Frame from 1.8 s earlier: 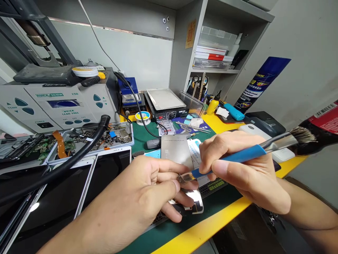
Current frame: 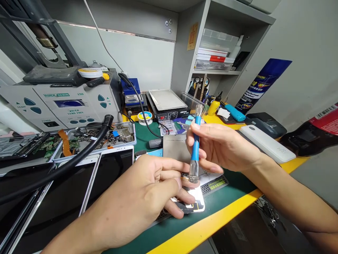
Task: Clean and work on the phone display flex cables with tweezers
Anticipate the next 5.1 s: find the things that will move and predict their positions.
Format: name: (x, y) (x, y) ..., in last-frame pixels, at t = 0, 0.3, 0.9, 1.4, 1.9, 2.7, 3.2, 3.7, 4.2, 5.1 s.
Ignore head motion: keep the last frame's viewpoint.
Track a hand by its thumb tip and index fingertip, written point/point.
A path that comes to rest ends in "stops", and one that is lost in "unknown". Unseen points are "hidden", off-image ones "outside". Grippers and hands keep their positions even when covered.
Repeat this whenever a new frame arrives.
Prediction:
blue double-ended brush: (196, 143) (196, 142) (197, 141) (198, 139) (197, 140) (197, 141) (197, 140) (197, 142) (200, 138) (200, 138)
left hand: (184, 176)/(202, 176) (186, 179)/(204, 185) (191, 179)/(201, 187) (187, 183)/(201, 191) (186, 182)/(200, 189) (188, 181)/(201, 186) (191, 184)/(202, 185) (187, 178)/(202, 184) (187, 178)/(199, 184) (191, 183)/(199, 183)
right hand: (189, 125)/(191, 145) (186, 132)/(192, 147) (189, 134)/(194, 146) (189, 133)/(196, 147) (189, 133)/(196, 147) (187, 133)/(194, 146) (188, 133)/(195, 146) (189, 135)/(196, 147) (191, 133)/(198, 146) (191, 132)/(199, 145)

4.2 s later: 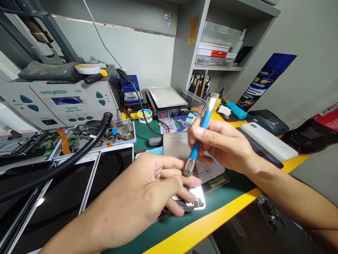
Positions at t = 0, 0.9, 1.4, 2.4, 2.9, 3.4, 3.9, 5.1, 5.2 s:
blue double-ended brush: (201, 135) (201, 135) (200, 137) (199, 138) (198, 139) (195, 139) (194, 140) (199, 136) (200, 137)
left hand: (188, 176)/(200, 182) (192, 181)/(200, 181) (190, 179)/(202, 186) (189, 179)/(203, 184) (187, 177)/(203, 185) (189, 177)/(200, 185) (199, 188)/(204, 176) (190, 180)/(201, 190) (190, 182)/(202, 191)
right hand: (191, 130)/(199, 143) (191, 129)/(200, 143) (191, 132)/(198, 145) (191, 133)/(198, 147) (189, 132)/(196, 147) (186, 131)/(191, 146) (185, 132)/(192, 147) (191, 130)/(198, 142) (191, 131)/(198, 144)

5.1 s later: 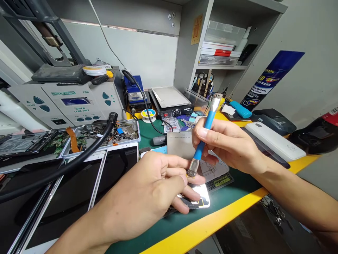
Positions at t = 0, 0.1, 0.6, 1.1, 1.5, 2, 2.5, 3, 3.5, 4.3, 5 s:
blue double-ended brush: (204, 135) (205, 136) (206, 133) (210, 126) (212, 123) (213, 123) (214, 124) (214, 126) (213, 128) (215, 130) (219, 124)
left hand: (195, 178)/(206, 188) (195, 180)/(207, 190) (195, 175)/(210, 177) (197, 177)/(202, 175) (199, 174)/(203, 172) (195, 176)/(200, 170) (199, 174)/(194, 158) (199, 174)/(196, 160) (194, 174)/(199, 165) (193, 173)/(198, 157) (194, 171)/(198, 159)
right hand: (196, 130)/(203, 141) (196, 130)/(203, 143) (196, 130)/(204, 143) (202, 116)/(206, 129) (203, 114)/(206, 128) (205, 115)/(208, 129) (205, 115)/(208, 127) (203, 119)/(209, 133) (203, 124)/(209, 136) (203, 128)/(211, 141) (206, 122)/(213, 136)

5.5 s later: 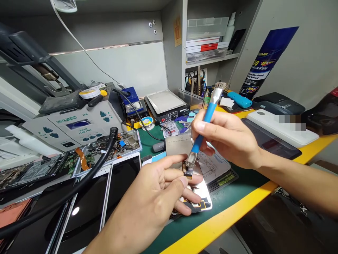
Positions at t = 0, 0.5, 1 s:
blue double-ended brush: (205, 125) (210, 117) (201, 133)
left hand: (190, 174)/(195, 162) (185, 174)/(182, 164) (194, 179)/(190, 197)
right hand: (193, 124)/(203, 136) (199, 112)/(203, 123) (189, 129)/(199, 140)

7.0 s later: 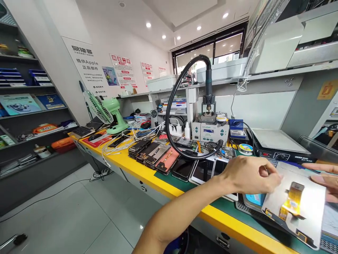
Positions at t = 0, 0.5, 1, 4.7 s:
phone display with orange flex cable: (294, 202) (266, 221) (238, 239) outside
phone display with black flex cable: (156, 153) (157, 153) (159, 153) (273, 189)
left hand: (289, 183)/(280, 177) (179, 159)/(178, 152) (157, 157)/(155, 153) (268, 191)/(257, 173)

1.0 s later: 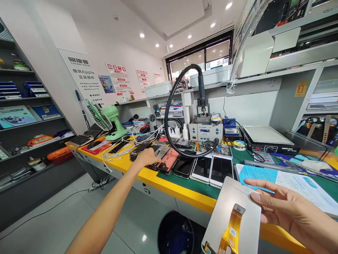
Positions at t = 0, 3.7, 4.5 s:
phone display with orange flex cable: (234, 221) (311, 250) (281, 226)
phone display with black flex cable: (160, 154) (261, 175) (263, 178)
left hand: (158, 158)/(156, 155) (257, 177)/(247, 163) (246, 184)/(241, 177)
right hand: (250, 195)/(243, 182) outside (323, 197)/(311, 186)

